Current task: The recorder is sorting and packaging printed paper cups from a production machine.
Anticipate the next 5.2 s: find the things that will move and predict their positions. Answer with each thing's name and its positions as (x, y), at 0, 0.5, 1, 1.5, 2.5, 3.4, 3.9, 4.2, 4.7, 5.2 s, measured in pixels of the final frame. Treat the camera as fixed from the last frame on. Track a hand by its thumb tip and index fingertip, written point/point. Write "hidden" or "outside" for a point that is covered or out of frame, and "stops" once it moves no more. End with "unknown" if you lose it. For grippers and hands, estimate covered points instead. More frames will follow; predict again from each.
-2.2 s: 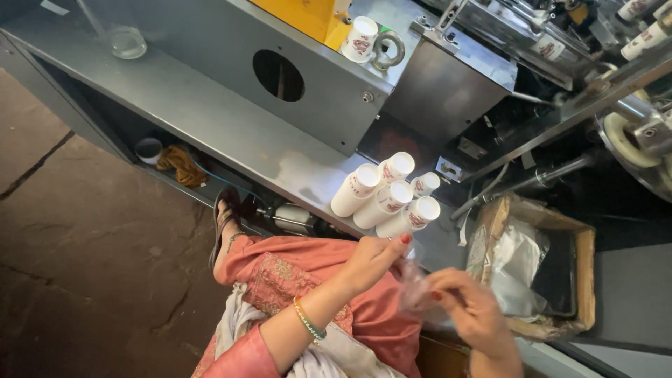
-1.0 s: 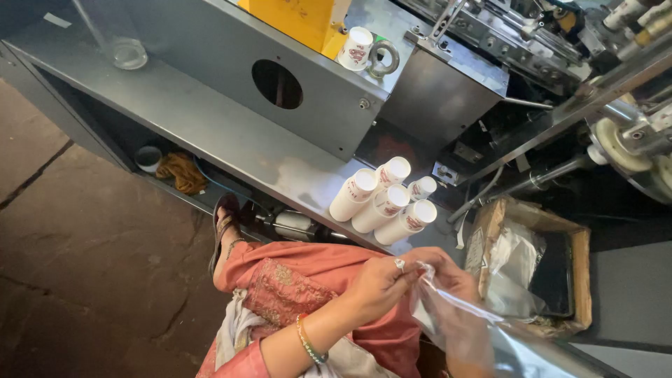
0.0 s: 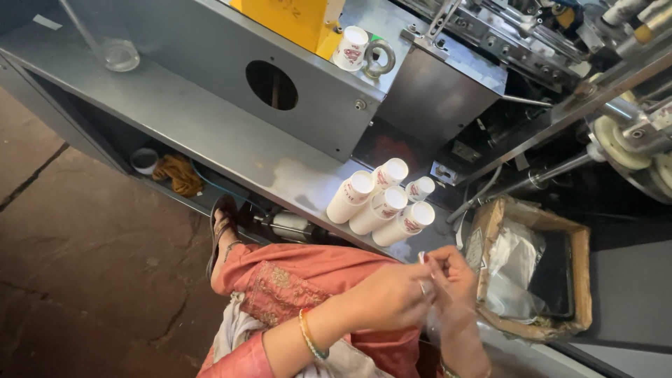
stack of printed paper cups: (404, 224) (410, 224) (404, 247) (400, 288) (442, 326) (406, 338) (407, 341) (403, 333) (427, 339) hidden
clear plastic sleeve: (457, 320) (451, 267) (439, 260) (402, 290) (437, 321) (404, 326) (406, 330) (403, 322) (426, 333) hidden
left hand: (428, 301)/(425, 296) (398, 225)/(401, 230) (382, 237)/(381, 245) (376, 247)/(375, 250) (411, 271)/(416, 265) (411, 268)/(413, 262) (428, 299)/(429, 283) (433, 325)/(426, 287) (434, 318)/(431, 301) (416, 275)/(405, 281)
right hand: (429, 258)/(431, 258) (426, 206)/(432, 208) (424, 232)/(419, 230) (407, 246)/(405, 244) (460, 271)/(462, 271) (432, 299)/(435, 296) (445, 296)/(445, 290) (449, 280)/(458, 275) (450, 348)/(460, 330) (532, 300)/(532, 293)

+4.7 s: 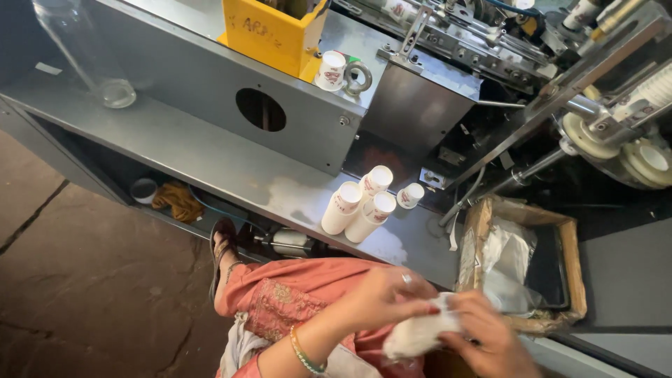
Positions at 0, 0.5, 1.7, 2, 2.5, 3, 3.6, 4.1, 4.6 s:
stack of printed paper cups: (375, 182) (375, 182) (375, 182) (375, 182) (375, 182) (375, 182) (375, 182) (372, 172) (392, 185)
clear plastic sleeve: hidden hidden (481, 245) (455, 262) (408, 292) (387, 295) (375, 311) (360, 322) (355, 321)
left hand: (427, 311)/(424, 296) (407, 272)/(399, 280) (410, 280)/(408, 281) (428, 314)/(423, 292) (382, 260)/(383, 258) (377, 258)/(377, 269) (386, 273)/(381, 281) (378, 270)/(379, 274) (372, 270)/(371, 274)
right hand: (447, 342)/(456, 324) (525, 290)/(526, 284) (484, 265)/(484, 259) (416, 328)/(406, 317) (433, 297)/(431, 293) (403, 224)/(409, 213) (389, 182)/(389, 170) (392, 183)/(397, 169) (396, 193)/(403, 178)

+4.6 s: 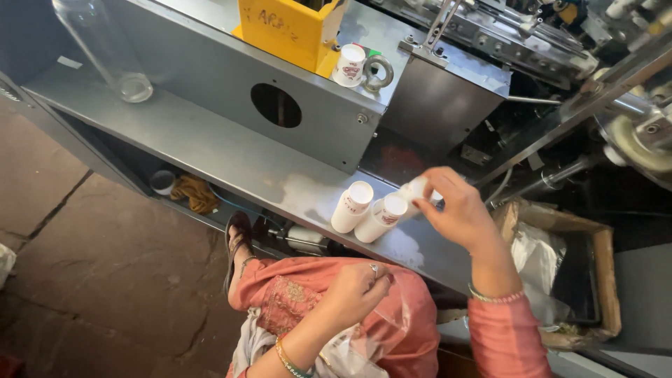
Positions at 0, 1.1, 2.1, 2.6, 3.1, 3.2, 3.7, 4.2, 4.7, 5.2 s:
stack of printed paper cups: (413, 192) (411, 235) (411, 235) (411, 235) (411, 235) (411, 235) (411, 235) (414, 233) (406, 253) (384, 308)
clear plastic sleeve: (368, 331) (412, 307) (428, 287) (417, 291) (427, 317) (427, 318) (440, 285) (429, 259) (417, 279) (378, 304)
left hand: (387, 279)/(386, 282) (407, 280)/(424, 263) (411, 276)/(430, 262) (398, 280)/(409, 265) (408, 277)/(416, 282) (412, 287)/(412, 298) (415, 265)/(417, 264) (399, 235)/(402, 239) (385, 231)/(386, 238) (379, 258)/(379, 253)
right hand: (416, 200)/(425, 184) (428, 280)/(426, 255) (432, 278)/(429, 260) (429, 304)/(438, 306) (443, 287)/(431, 292) (426, 295)/(425, 295) (440, 234)/(439, 236) (428, 215)/(425, 215) (422, 224)/(421, 229) (407, 251)/(409, 250)

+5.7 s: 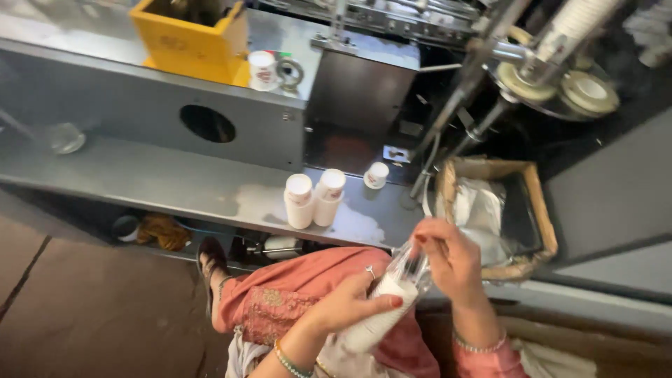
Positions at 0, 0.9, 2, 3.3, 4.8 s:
clear plastic sleeve: hidden hidden (426, 236) (368, 255) (409, 274)
bunch of clear plastic sleeves: hidden hidden (432, 221) (411, 231) (419, 211)
left hand: (390, 289)/(394, 277) (388, 275)/(381, 282) (379, 257)/(382, 274) (362, 244)/(358, 262) (386, 260)/(394, 249)
right hand: (413, 246)/(411, 243) (504, 243)/(503, 236) (450, 260)/(456, 259) (400, 262)/(398, 252) (408, 270)/(405, 266)

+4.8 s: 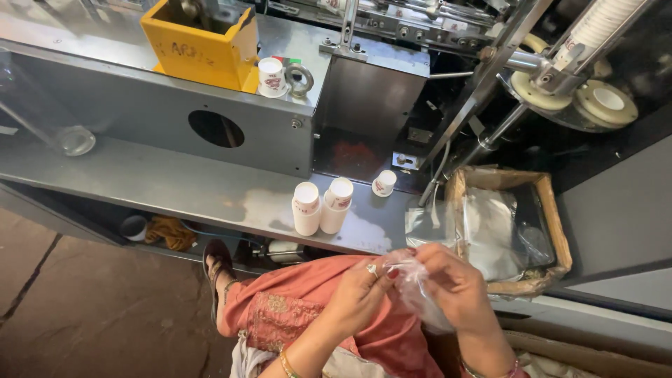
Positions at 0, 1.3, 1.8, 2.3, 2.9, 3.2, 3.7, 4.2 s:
stack of printed paper cups: (336, 205) (336, 205) (336, 205) (354, 226) (368, 311) (387, 322) (399, 336) (468, 318)
clear plastic sleeve: (418, 289) (411, 330) (383, 233) (382, 195) (368, 311) (388, 317) (402, 330) (465, 318)
left hand: (394, 273)/(403, 261) (397, 287)/(388, 293) (348, 227)/(350, 225) (330, 233)/(332, 235) (356, 247)/(359, 244) (386, 277)/(396, 272) (425, 334)/(429, 310) (432, 296)/(432, 293)
right hand: (417, 284)/(414, 280) (399, 272)/(399, 271) (369, 188)/(369, 189) (355, 211)/(353, 210) (362, 258)/(362, 256) (400, 260)/(397, 256) (416, 282)/(421, 277) (489, 320)/(494, 307)

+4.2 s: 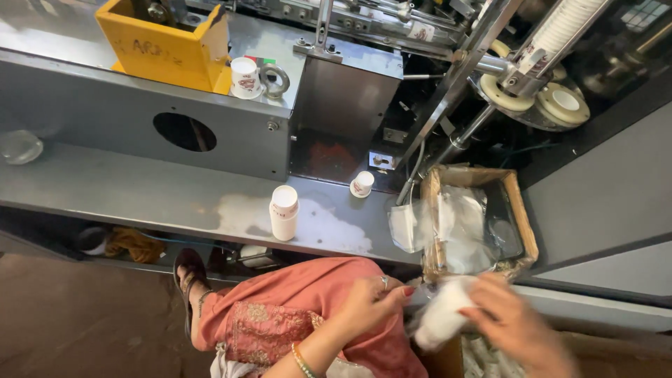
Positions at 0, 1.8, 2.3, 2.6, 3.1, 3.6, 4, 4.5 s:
long stack of printed paper cups: (559, 29) outside outside outside (354, 231) (347, 196) (337, 196) (324, 179)
right hand: (463, 313)/(467, 300) outside outside unknown

